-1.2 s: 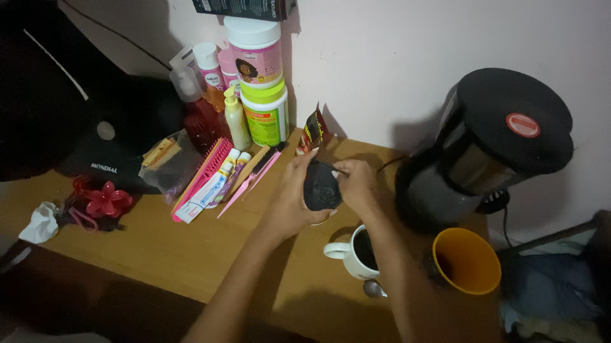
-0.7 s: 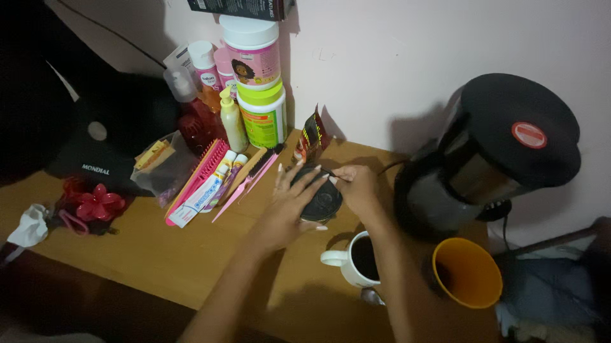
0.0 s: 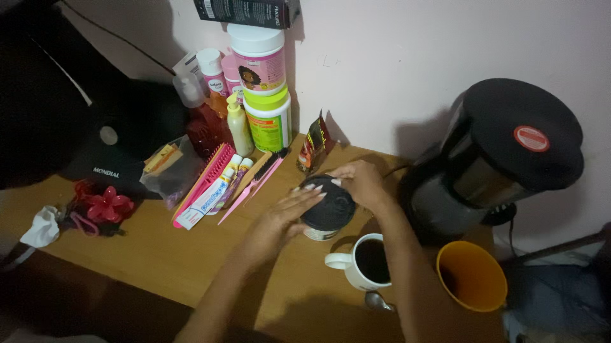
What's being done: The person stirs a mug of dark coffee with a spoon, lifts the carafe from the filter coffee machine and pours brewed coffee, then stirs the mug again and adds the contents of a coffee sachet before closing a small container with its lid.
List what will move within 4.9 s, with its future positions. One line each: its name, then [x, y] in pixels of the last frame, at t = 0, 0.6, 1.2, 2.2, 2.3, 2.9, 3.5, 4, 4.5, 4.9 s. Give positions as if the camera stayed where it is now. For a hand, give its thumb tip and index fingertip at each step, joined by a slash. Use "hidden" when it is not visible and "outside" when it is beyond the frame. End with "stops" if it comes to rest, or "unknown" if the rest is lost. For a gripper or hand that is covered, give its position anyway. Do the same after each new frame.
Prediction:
left hand: [306, 233]/[320, 197] [310, 233]/[317, 214] [309, 227]/[316, 212] [310, 227]/[317, 217] [310, 225]/[317, 215] [311, 231]/[314, 204] [333, 236]/[321, 200] [339, 235]/[322, 197] [292, 204]/[292, 175] [321, 159]/[301, 134]
right hand: [340, 184]/[331, 176] [329, 232]/[328, 196] [332, 234]/[329, 199] [331, 234]/[311, 191] [328, 236]/[308, 179] [321, 238]/[317, 172] [336, 243]/[310, 181] [318, 238]/[313, 176] [324, 183]/[346, 150] [339, 141]/[336, 124]

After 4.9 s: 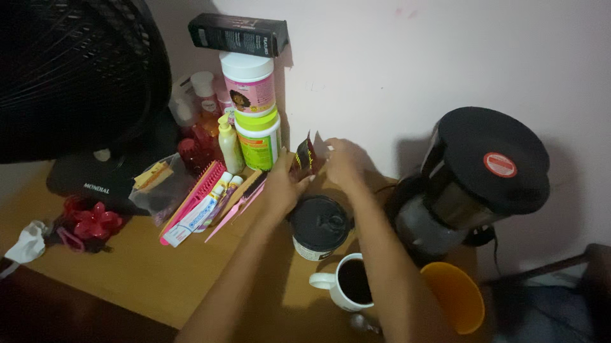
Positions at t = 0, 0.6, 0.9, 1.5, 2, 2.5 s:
dark red coffee sachet: [305, 160] [309, 157] [313, 146] [324, 183] [312, 188] [311, 192]
left hand: [311, 178]/[292, 152] [294, 161]/[302, 141] [297, 151]/[308, 124] [316, 203]/[314, 165] [317, 214]/[297, 165] [325, 231]/[273, 159]
right hand: [329, 160]/[326, 144] [312, 159]/[309, 128] [313, 179]/[328, 134] [307, 225]/[325, 172] [308, 230]/[319, 169] [311, 241]/[329, 169]

